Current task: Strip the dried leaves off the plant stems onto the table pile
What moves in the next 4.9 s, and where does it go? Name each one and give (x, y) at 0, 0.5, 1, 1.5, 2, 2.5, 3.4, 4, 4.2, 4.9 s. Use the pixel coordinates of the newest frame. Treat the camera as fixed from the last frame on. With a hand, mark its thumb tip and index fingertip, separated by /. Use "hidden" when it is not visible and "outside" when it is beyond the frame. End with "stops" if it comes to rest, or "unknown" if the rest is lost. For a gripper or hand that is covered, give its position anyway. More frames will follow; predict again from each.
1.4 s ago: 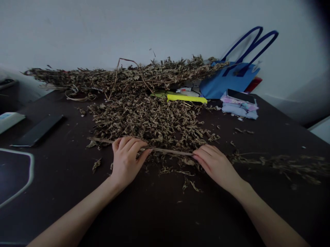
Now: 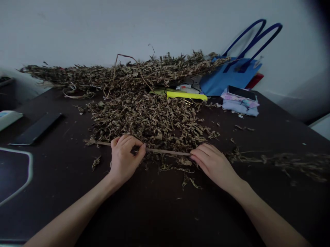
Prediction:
long dried plant stem: (205, 156) (206, 156) (206, 157) (205, 157) (202, 160) (200, 163) (203, 162) (184, 146) (182, 143) (180, 144)
left hand: (144, 144)/(142, 149) (142, 145)/(143, 149) (137, 140)/(138, 141) (144, 149)/(149, 146) (159, 154)/(162, 156) (161, 156)/(158, 165) (162, 160)/(163, 158) (137, 134)/(142, 135) (128, 129)/(135, 130) (128, 128)/(134, 129)
right hand: (193, 157)/(192, 157) (193, 157)/(191, 157) (193, 157)/(191, 159) (195, 156)/(189, 154) (194, 159)/(189, 159) (189, 164)/(185, 162) (192, 161)/(185, 158) (235, 145)/(228, 135) (230, 147)/(223, 138) (210, 152)/(205, 149)

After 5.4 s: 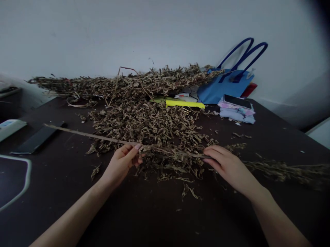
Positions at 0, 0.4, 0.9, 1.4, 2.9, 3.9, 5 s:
left hand: (142, 147)/(142, 148) (142, 147)/(142, 141) (142, 148)/(142, 146) (141, 150)/(143, 144) (140, 146)/(140, 151) (145, 150)/(145, 154) (147, 154)/(146, 160)

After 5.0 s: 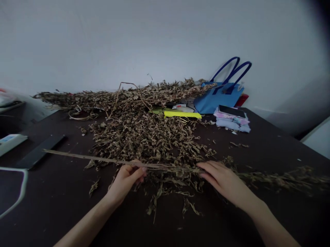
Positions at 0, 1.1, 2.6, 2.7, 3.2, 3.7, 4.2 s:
left hand: (147, 168)/(145, 174) (142, 165)/(142, 163) (145, 163)/(146, 164) stops
right hand: (203, 174)/(197, 167) (199, 174)/(196, 173) (198, 176)/(193, 169) (199, 175)/(193, 168) (199, 173)/(196, 173) (199, 173)/(196, 169) (202, 173)/(196, 169)

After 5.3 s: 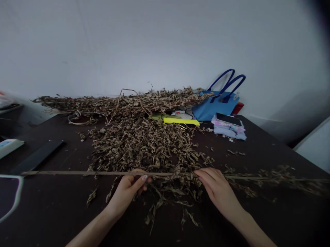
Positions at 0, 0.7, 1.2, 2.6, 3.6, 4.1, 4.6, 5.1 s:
left hand: (148, 176)/(151, 181) (149, 176)/(150, 180) (145, 172)/(146, 180) (145, 173)/(145, 176) (139, 170)/(143, 178) (147, 176)/(147, 173) (148, 177)/(148, 177) (150, 179)/(147, 191)

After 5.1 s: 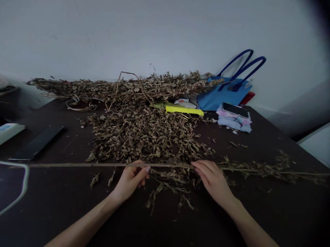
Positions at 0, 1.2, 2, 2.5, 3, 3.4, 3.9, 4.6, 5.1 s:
long dried plant stem: (171, 165) (171, 164) (166, 162) (161, 161) (164, 155) (164, 157) (166, 154) (164, 159) (164, 159)
left hand: (150, 168)/(147, 178) (149, 166)/(150, 162) (142, 159)/(143, 158) (145, 162)/(146, 159) (142, 172)/(142, 158) (159, 186)/(170, 171) (190, 226)/(200, 201) (116, 170)/(105, 148) (139, 158)/(134, 140)
right hand: (198, 170)/(191, 164) (199, 169)/(191, 161) (200, 177)/(193, 169) (197, 165)/(195, 163) (209, 164)/(207, 163) (210, 165)/(208, 164) (214, 164)/(212, 163) (207, 167)/(206, 165) (207, 166)/(205, 165)

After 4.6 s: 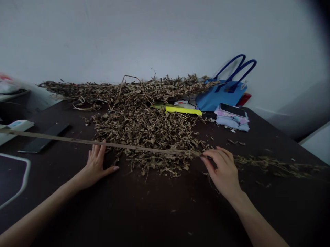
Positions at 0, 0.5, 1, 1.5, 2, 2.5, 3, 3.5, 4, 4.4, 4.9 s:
long dried plant stem: (163, 152) (163, 152) (162, 155) (162, 155) (161, 158) (160, 157) (160, 158) (160, 157) (159, 159) (157, 159) (155, 159)
left hand: (117, 163)/(107, 141) (139, 151)/(135, 133) (140, 151)/(148, 139) (142, 146)/(150, 136) (153, 163)/(156, 150) (150, 154)/(154, 160) (152, 159)/(151, 167) (151, 159)/(151, 160) (150, 154)/(146, 164) (150, 158)/(145, 166) (147, 159)/(141, 165)
right hand: (204, 157)/(203, 155) (203, 157)/(202, 156) (200, 160)/(198, 158) (199, 160)/(196, 158) (200, 160)/(197, 158) (195, 165)/(193, 160) (195, 166)/(193, 166) (195, 165)/(193, 164) (193, 167)/(189, 166) stops

